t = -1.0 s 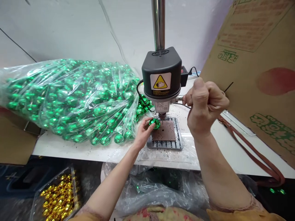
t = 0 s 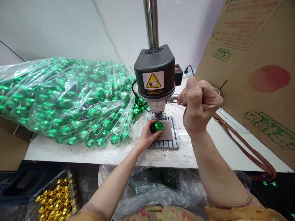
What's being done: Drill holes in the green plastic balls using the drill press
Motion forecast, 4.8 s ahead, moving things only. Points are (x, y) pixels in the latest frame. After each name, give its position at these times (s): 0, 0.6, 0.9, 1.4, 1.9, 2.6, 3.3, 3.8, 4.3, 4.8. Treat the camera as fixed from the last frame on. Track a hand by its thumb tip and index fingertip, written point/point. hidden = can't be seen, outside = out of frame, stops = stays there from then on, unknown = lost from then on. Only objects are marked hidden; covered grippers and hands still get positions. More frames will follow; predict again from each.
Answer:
shiny green plastic ball: hidden hidden hidden hidden hidden hidden (143, 117) (156, 124) (159, 126) (160, 126)
left hand: (162, 131)/(157, 122) (164, 130)/(158, 122) (164, 130)/(159, 123) (165, 130)/(159, 123) (165, 130)/(159, 122) (153, 167)/(158, 158) (144, 114)/(139, 113) (158, 125)/(152, 119) (162, 130)/(157, 121) (165, 130)/(158, 122)
right hand: (189, 79)/(191, 107) (189, 86)/(191, 112) (188, 97)/(191, 118) (185, 107)/(194, 124) (188, 94)/(193, 117) (189, 75)/(195, 103) (190, 78)/(193, 103) (190, 79)/(192, 105) stops

